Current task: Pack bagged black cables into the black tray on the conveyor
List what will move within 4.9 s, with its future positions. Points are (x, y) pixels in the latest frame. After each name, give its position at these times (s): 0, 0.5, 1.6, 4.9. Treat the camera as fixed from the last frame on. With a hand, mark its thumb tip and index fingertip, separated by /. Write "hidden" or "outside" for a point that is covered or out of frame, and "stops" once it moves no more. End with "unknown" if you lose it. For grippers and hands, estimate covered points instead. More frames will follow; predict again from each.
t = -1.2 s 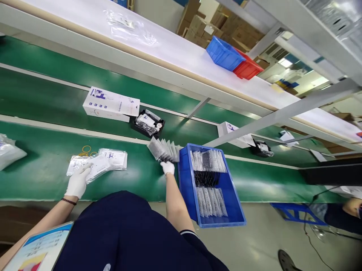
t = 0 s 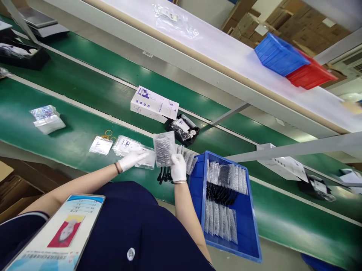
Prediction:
bubble-bagged black cable: (157, 149) (149, 145) (138, 142) hidden
left hand: (148, 154)/(148, 155) (151, 147)/(151, 148) (138, 145)/(140, 143) unknown

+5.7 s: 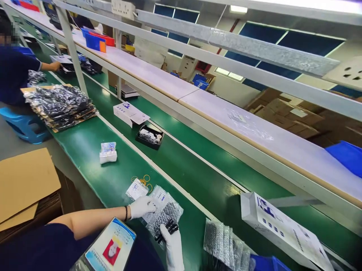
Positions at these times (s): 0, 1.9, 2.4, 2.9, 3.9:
bubble-bagged black cable: (166, 218) hidden hidden (180, 139) (190, 159)
bagged white and purple leaflet: (152, 209) (160, 155) (170, 158) (182, 163) (182, 163)
left hand: (155, 210)/(155, 207) (174, 148)/(172, 149) unknown

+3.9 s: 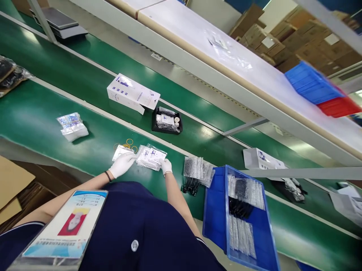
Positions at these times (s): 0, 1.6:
left hand: (134, 159)/(138, 159) (182, 173)/(179, 169)
right hand: (159, 159)/(160, 161) (183, 174)/(183, 173)

